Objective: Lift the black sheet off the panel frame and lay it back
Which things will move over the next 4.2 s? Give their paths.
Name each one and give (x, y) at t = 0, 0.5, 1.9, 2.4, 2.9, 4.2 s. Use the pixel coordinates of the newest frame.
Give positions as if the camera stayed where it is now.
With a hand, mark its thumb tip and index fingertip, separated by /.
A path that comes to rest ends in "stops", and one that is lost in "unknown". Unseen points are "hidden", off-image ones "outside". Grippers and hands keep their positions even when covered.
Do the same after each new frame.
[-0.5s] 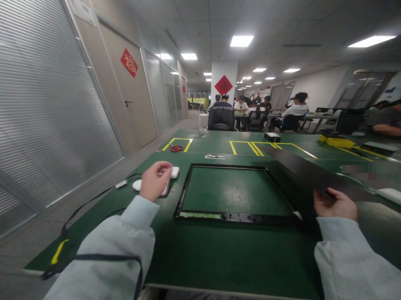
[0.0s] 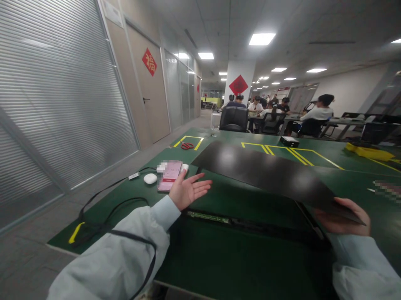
black sheet: (266, 173) (240, 181) (247, 192) stops
left hand: (191, 169)/(203, 176) (189, 175)/(190, 171) (205, 189)/(202, 183) (202, 188)/(199, 182) (200, 192)/(197, 185) (201, 193)/(200, 188)
right hand: (330, 201)/(327, 194) (305, 203)/(299, 191) (309, 201)/(303, 198) unknown

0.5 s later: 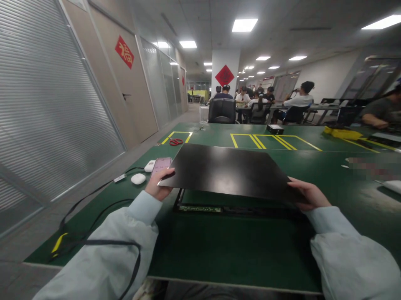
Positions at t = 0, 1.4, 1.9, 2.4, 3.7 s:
black sheet: (229, 171) (236, 181) stops
left hand: (177, 170)/(177, 166) (195, 183)/(192, 177) (192, 182)/(189, 177) (191, 186)/(188, 180) (192, 187)/(190, 183)

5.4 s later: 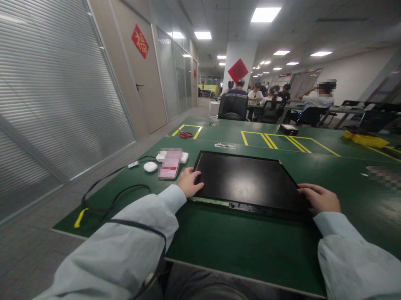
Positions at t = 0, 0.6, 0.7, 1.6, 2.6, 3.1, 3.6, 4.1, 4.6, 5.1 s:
black sheet: (247, 180) (247, 180) (247, 180) (244, 180) (245, 181) (243, 176) (243, 176) (241, 176) (242, 173) (243, 171)
left hand: (201, 185)/(200, 175) (202, 185)/(199, 174) (202, 185)/(199, 175) (206, 184)/(208, 177) (197, 180)/(198, 170) (197, 174)/(199, 162) (195, 170)/(194, 161) (200, 167)/(198, 162) (199, 163)/(203, 158) (199, 171)/(204, 155)

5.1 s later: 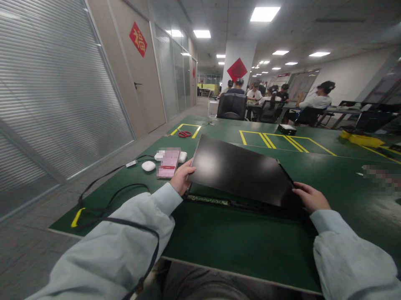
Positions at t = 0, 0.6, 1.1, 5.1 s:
black sheet: (241, 170) (242, 165) (253, 166) (310, 171)
left hand: (197, 170)/(202, 155) (190, 167)/(196, 150) (192, 161)/(198, 157) (209, 203)/(210, 182)
right hand: (292, 189)/(291, 185) (301, 184)/(295, 180) (325, 183)/(315, 182) (310, 179)/(318, 196)

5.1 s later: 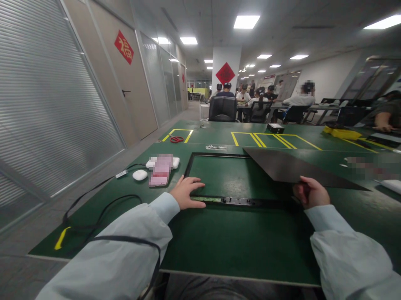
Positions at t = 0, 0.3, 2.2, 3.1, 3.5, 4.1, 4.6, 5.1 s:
black sheet: (298, 167) hidden (231, 166) (231, 170) (228, 166) (233, 172) stops
left hand: (204, 207)/(205, 185) (205, 204)/(205, 185) (173, 167)/(177, 157) (183, 173)/(186, 159) (176, 170)/(180, 158) (184, 176)/(187, 160) (187, 177)/(187, 163) (189, 176)/(189, 164)

